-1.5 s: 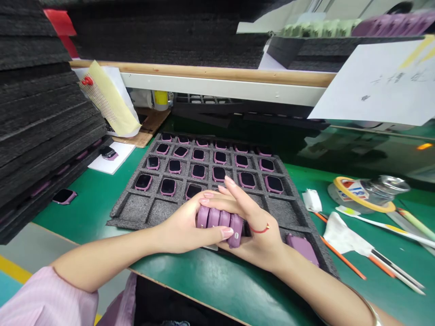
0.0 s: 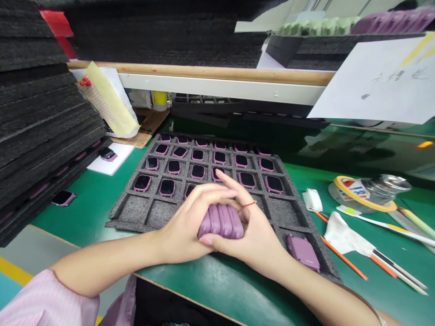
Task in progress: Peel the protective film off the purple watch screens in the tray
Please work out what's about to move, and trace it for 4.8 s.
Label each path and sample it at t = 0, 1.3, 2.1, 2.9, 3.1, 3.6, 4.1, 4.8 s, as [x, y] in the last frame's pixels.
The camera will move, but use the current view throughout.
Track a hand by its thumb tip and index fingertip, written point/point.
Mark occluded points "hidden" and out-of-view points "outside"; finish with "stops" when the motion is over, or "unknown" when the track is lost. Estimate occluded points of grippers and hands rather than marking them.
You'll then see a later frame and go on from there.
purple smartwatch: [235, 223] [220, 220] [219, 220] [219, 222] [222, 217] [249, 204] stops
purple smartwatch: [225, 221] [202, 224] [201, 224] [200, 228] [204, 225] [209, 205] [211, 216] [213, 223]
purple smartwatch: [215, 220] [194, 226] [194, 227] [192, 228] [196, 226] [198, 202] [196, 218] [196, 224]
purple smartwatch: [205, 224] [188, 227] [186, 229] [186, 229] [191, 226] [189, 204] [188, 221] [189, 226]
left hand: [233, 249]/[236, 195] [206, 199]/[235, 209] [205, 204]/[225, 203] [205, 198]/[233, 216] [210, 200]/[229, 206] [212, 191]/[221, 193] [209, 187]/[219, 215] [215, 196]/[230, 216]
right hand: [199, 236]/[217, 168] [211, 242]/[217, 196] [270, 263]/[227, 248] [215, 234]/[216, 200] [225, 221]/[220, 190] [256, 203]/[246, 189] [214, 218]/[219, 222] [260, 194]/[265, 195]

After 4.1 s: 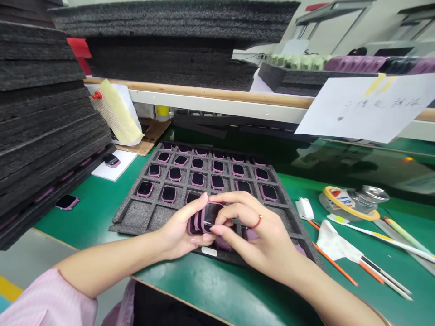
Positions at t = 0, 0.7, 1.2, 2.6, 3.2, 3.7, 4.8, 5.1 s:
purple smartwatch: [213, 217] [214, 224] [217, 224] [284, 218] stops
purple smartwatch: [198, 221] [199, 226] [202, 228] [215, 221] [211, 217] [214, 222] [214, 227] [216, 223]
purple smartwatch: [192, 224] [192, 228] [194, 230] [205, 228] [195, 223] [196, 227] stops
left hand: [211, 192]/[219, 219] [216, 200]/[229, 219] [214, 198]/[229, 220] [221, 199]/[230, 220] [210, 190]/[217, 221] [210, 192]/[229, 218] [216, 200]/[224, 225] [211, 194]/[221, 225]
right hand: [215, 221]/[220, 224] [255, 199]/[260, 199] [237, 250]/[215, 246] [278, 212]/[272, 198] [217, 220]/[220, 225] [245, 199]/[251, 192] [211, 243]/[214, 215] [212, 236]/[216, 207]

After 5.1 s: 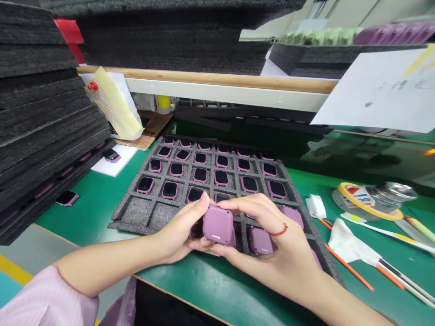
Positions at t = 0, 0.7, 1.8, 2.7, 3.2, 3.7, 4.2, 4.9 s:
purple smartwatch: [218, 225] [159, 218] stops
purple smartwatch: [197, 229] [158, 165] [216, 221] [219, 225] [215, 228] [215, 229] [169, 194] [132, 211]
left hand: [213, 193]/[223, 225] [153, 136]/[171, 155] [214, 190]/[234, 220] [219, 198]/[235, 220] [217, 203]/[224, 223] [213, 193]/[228, 219] [176, 181]/[179, 184] [152, 183]/[148, 183]
right hand: [213, 238]/[218, 208] [156, 229]/[162, 211] [257, 200]/[261, 213] [258, 251]/[222, 244] [213, 245]/[213, 217] [213, 239]/[217, 209] [240, 203]/[235, 179] [222, 207]/[217, 189]

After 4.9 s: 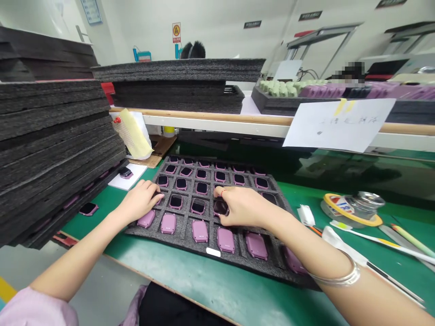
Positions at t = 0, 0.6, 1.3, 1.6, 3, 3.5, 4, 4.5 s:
purple smartwatch: [221, 207] [225, 207] [235, 205] [223, 207] [241, 224] [241, 224] [230, 226] [233, 228]
purple smartwatch: [198, 206] [196, 203] [226, 201] [215, 204] [232, 222] [232, 223] [222, 222] [226, 227]
purple smartwatch: [176, 201] [177, 202] [203, 197] [208, 210] [224, 221] [223, 222] [214, 221] [217, 229]
purple smartwatch: hidden hidden [202, 202] [204, 212] [214, 217] [214, 218] [206, 217] [208, 227]
left hand: [163, 193]/[159, 194] [187, 199]/[184, 198] [214, 179]/[214, 188] [214, 182]/[226, 201] [240, 255]/[238, 217] [242, 258]/[238, 224] [240, 246]/[235, 212] [233, 239]/[239, 224]
right hand: [222, 214]/[218, 199] [196, 209]/[193, 198] [233, 211]/[229, 189] [223, 213]/[218, 191] [212, 240]/[219, 182] [212, 244]/[221, 182] [209, 254]/[214, 189] [215, 232]/[208, 189]

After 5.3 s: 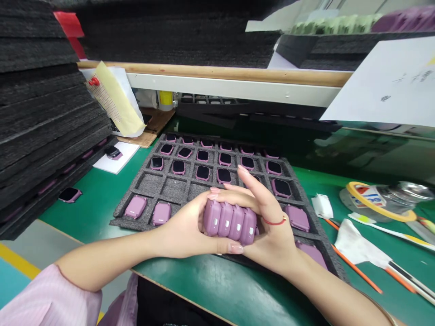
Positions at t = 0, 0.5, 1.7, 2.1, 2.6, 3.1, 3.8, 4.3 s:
purple smartwatch: [249, 226] [250, 227] [237, 226] [237, 231] [235, 224] stops
purple smartwatch: [237, 223] [238, 224] [225, 223] [226, 227] [222, 225] stops
purple smartwatch: [226, 220] [226, 217] [213, 220] [214, 228] [211, 226] stops
purple smartwatch: [213, 217] [213, 214] [203, 219] [203, 229] [199, 226] stops
left hand: [250, 255]/[240, 200] [232, 223]/[233, 195] [242, 248]/[230, 198] [235, 249]/[238, 214] [237, 244]/[239, 212] [236, 250]/[239, 215] [241, 252]/[245, 220] [240, 244]/[240, 214]
right hand: [209, 234]/[238, 169] [212, 230]/[239, 171] [206, 256]/[228, 191] [254, 186]/[226, 170] [227, 231]/[207, 195] [234, 215]/[208, 204] [227, 234]/[208, 200] [228, 225]/[210, 191]

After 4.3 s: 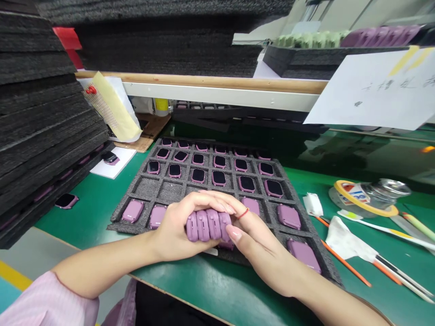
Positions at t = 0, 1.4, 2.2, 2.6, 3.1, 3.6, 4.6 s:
purple smartwatch: [226, 226] [227, 230] [243, 227] [219, 223] [219, 219] [217, 227] [218, 226]
purple smartwatch: [214, 225] [214, 226] [230, 223] [209, 215] [203, 221] [199, 225] [205, 214]
purple smartwatch: [203, 225] [203, 227] [218, 220] [201, 212] [195, 220] [191, 223] [197, 212]
purple smartwatch: [192, 226] [192, 226] [207, 218] [193, 211] [188, 217] [185, 219] [190, 212]
left hand: [232, 243]/[230, 213] [229, 244]/[227, 214] [239, 271]/[216, 176] [228, 219]/[234, 210] [208, 205]/[229, 212] [201, 210]/[231, 213] [217, 214]/[223, 211]
right hand: [221, 225]/[203, 193] [239, 203]/[200, 198] [203, 235]/[227, 164] [205, 231]/[204, 181] [252, 194]/[255, 204] [269, 191]/[276, 190] [208, 239]/[210, 203]

